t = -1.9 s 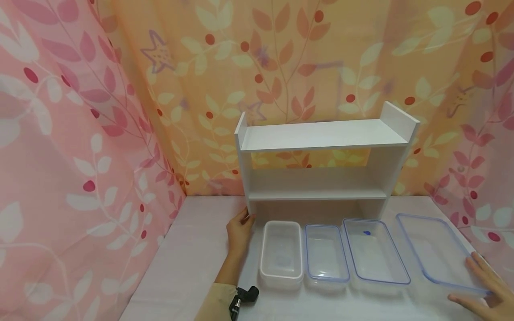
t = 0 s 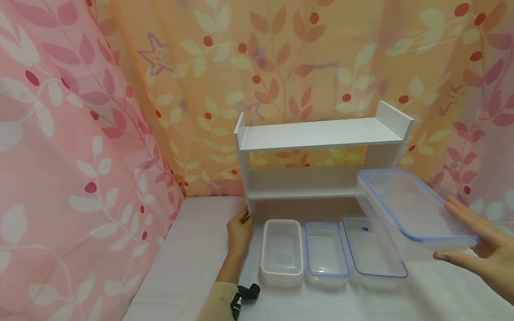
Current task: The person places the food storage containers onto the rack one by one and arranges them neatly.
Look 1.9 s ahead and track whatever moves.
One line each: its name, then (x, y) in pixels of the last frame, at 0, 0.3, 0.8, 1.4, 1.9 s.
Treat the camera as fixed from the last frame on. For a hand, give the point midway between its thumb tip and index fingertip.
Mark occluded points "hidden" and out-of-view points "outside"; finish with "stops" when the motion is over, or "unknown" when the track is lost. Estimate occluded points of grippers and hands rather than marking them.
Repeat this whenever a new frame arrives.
large clear container with blue-rimmed lid: (411, 213) (408, 206) (393, 185) (375, 165) (358, 149)
right hand: (449, 234) (447, 224) (434, 197) (414, 170) (392, 150)

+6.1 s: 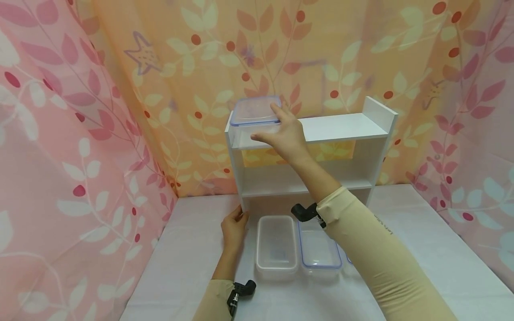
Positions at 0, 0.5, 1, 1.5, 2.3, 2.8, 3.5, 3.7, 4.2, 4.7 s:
right hand: (260, 118) (262, 119) (271, 124) (282, 137) (312, 169) (330, 191) (353, 214) (359, 220) (368, 229) (369, 234)

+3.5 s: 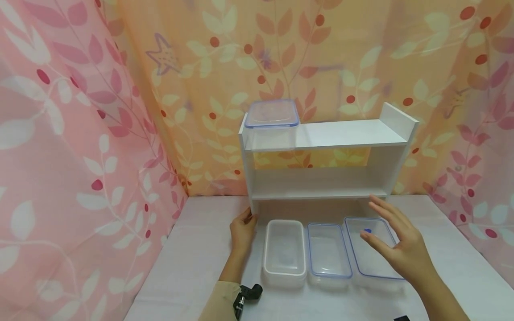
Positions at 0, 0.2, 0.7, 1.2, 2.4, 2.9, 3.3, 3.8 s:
right hand: (367, 224) (373, 230) (382, 239) (382, 245) (382, 265) stops

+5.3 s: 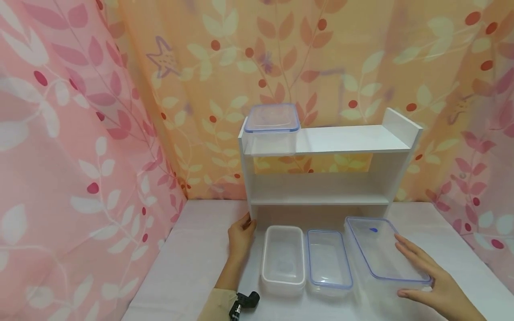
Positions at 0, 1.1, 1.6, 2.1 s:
clear container with blue vent on lid: (385, 254) (392, 224) (404, 205) (408, 178)
right hand: (400, 270) (415, 242) (427, 218) (433, 187)

